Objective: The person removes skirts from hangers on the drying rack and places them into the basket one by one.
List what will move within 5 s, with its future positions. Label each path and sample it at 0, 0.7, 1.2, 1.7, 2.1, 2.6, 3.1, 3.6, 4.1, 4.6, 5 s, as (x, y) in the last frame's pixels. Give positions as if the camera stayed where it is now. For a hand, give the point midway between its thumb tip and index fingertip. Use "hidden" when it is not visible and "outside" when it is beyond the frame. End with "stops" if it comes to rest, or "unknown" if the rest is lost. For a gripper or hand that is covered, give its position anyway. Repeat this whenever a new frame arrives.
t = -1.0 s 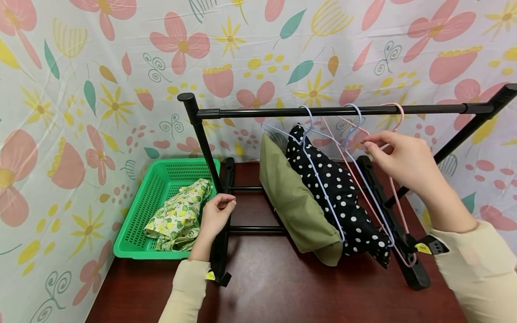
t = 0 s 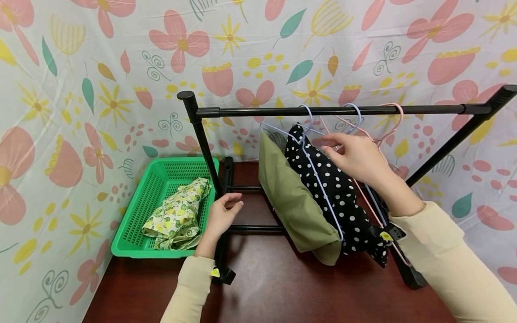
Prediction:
olive green skirt: (295, 202) (295, 202) (295, 202) (295, 202) (294, 202) (293, 201) (291, 200) (291, 199) (286, 196) (282, 195) (279, 195)
light blue hanger: (304, 145) (304, 145) (303, 143) (302, 143) (301, 142) (300, 139) (298, 136) (297, 135) (293, 135) stops
left hand: (251, 199) (256, 203) (257, 205) (257, 206) (258, 206) (259, 205) (260, 205) (263, 205) (263, 201) (267, 203) (270, 202)
right hand: (331, 144) (311, 144) (308, 149) (311, 148) (308, 144) (307, 139) (306, 138) (304, 137) (297, 136) (293, 134) (295, 131)

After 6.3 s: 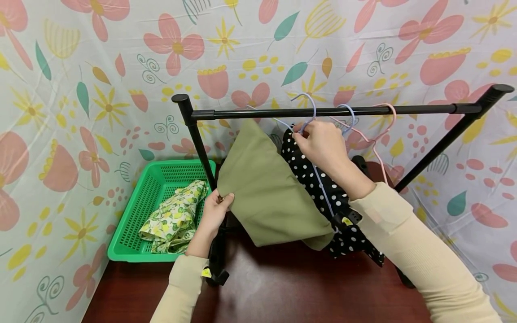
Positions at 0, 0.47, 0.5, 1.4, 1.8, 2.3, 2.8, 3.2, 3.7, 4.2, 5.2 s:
olive green skirt: (267, 192) (264, 191) (264, 191) (261, 188) (257, 185) (251, 182) (242, 177) (234, 176) (227, 174) (222, 172) (199, 174)
light blue hanger: (298, 133) (301, 134) (301, 134) (300, 139) (299, 139) (298, 140) (296, 140) (295, 142) (297, 142) (301, 143) (303, 142)
left hand: (242, 194) (239, 184) (239, 183) (234, 174) (225, 170) (214, 165) (195, 154) (181, 152) (169, 147) (161, 142) (135, 139)
right hand: (305, 136) (313, 141) (313, 141) (309, 145) (309, 145) (306, 146) (307, 147) (306, 148) (311, 148) stops

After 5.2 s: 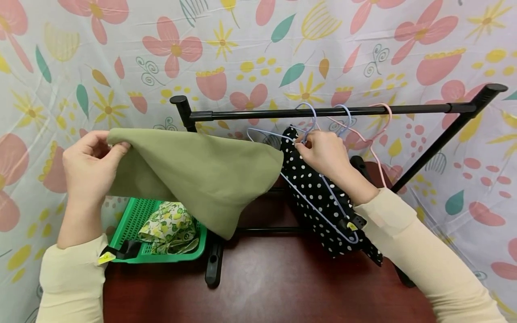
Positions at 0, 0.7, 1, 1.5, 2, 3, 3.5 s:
olive green skirt: (198, 174) (163, 177) (140, 184) (130, 186) (133, 188) (163, 202) (173, 207)
light blue hanger: (301, 142) (306, 140) (307, 138) (315, 132) (335, 132) (388, 139) (427, 139)
left hand: (134, 140) (91, 138) (78, 136) (61, 138) (71, 139) (131, 158) (159, 176)
right hand: (311, 148) (314, 145) (313, 141) (320, 133) (343, 138) (399, 141) (432, 135)

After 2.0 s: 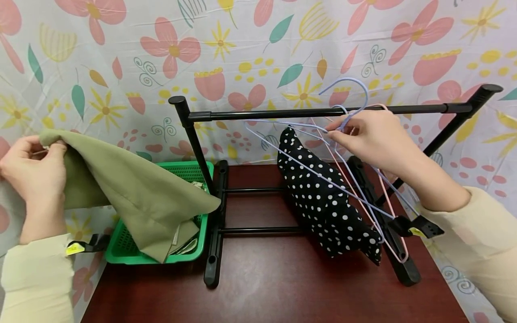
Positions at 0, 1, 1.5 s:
olive green skirt: (131, 188) (161, 202) (172, 208)
light blue hanger: (333, 132) (386, 139) (424, 139)
left hand: (68, 139) (129, 159) (157, 176)
right hand: (342, 138) (396, 141) (429, 135)

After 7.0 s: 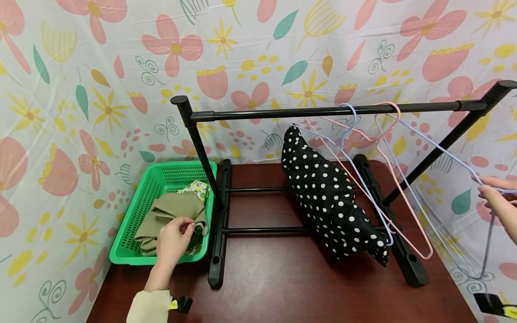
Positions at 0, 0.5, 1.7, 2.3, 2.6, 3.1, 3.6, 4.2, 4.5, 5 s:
light blue hanger: (480, 182) (456, 171) (423, 139) (402, 134) (395, 133) (389, 137) (387, 138) (387, 137) (389, 139) (393, 140)
left hand: (203, 224) (211, 224) (216, 221) (222, 216) (225, 213) (229, 211) stops
right hand: (487, 180) (462, 167) (441, 150) (418, 142) (408, 139) (401, 143) (399, 144) (399, 144) (400, 145) (410, 142)

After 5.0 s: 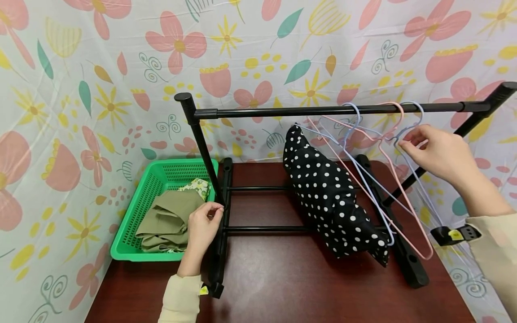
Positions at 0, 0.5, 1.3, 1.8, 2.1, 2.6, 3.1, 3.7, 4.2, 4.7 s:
light blue hanger: (343, 148) (343, 148) (343, 148) (343, 148) (342, 146) (341, 146) (340, 145) (339, 143) (336, 138) (332, 136)
left hand: (231, 208) (233, 208) (240, 207) (243, 207) (245, 206) (251, 208) (255, 210) (257, 211) (260, 210) (264, 206)
right hand: (413, 142) (408, 145) (369, 139) (353, 142) (351, 145) (350, 147) (350, 150) (352, 148) (348, 144) (345, 142)

